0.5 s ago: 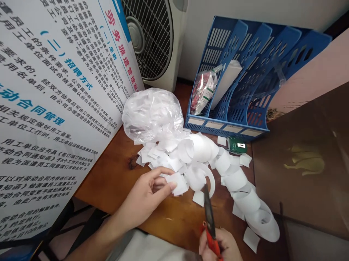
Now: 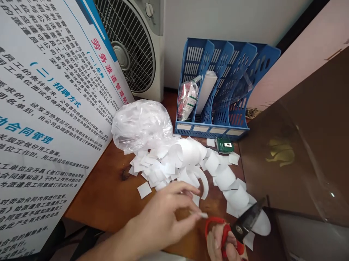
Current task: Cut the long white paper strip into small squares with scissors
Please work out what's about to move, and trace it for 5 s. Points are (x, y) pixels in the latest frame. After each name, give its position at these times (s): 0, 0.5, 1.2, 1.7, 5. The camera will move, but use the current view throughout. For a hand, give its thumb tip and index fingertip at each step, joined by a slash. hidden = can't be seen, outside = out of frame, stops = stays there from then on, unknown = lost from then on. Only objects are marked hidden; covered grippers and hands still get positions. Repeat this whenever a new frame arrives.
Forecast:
long curled white paper strip: (197, 174) (197, 174) (200, 187) (202, 181) (190, 183)
small white paper square: (202, 215) (213, 195) (173, 204) (183, 192) (172, 198)
left hand: (197, 214)/(202, 215) (209, 198)/(214, 201) (182, 205)/(179, 208) (189, 199)/(188, 190) (172, 197)/(176, 202)

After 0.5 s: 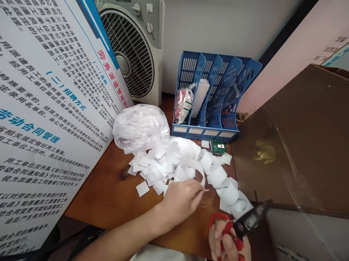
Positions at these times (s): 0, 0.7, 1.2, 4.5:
long curled white paper strip: (196, 167) (193, 181) (195, 176) (184, 178)
small white paper square: (206, 190) (169, 197) (178, 187) (168, 193)
left hand: (202, 193)/(207, 195) (177, 198)/(174, 200) (184, 192)/(183, 186) (168, 191)/(172, 196)

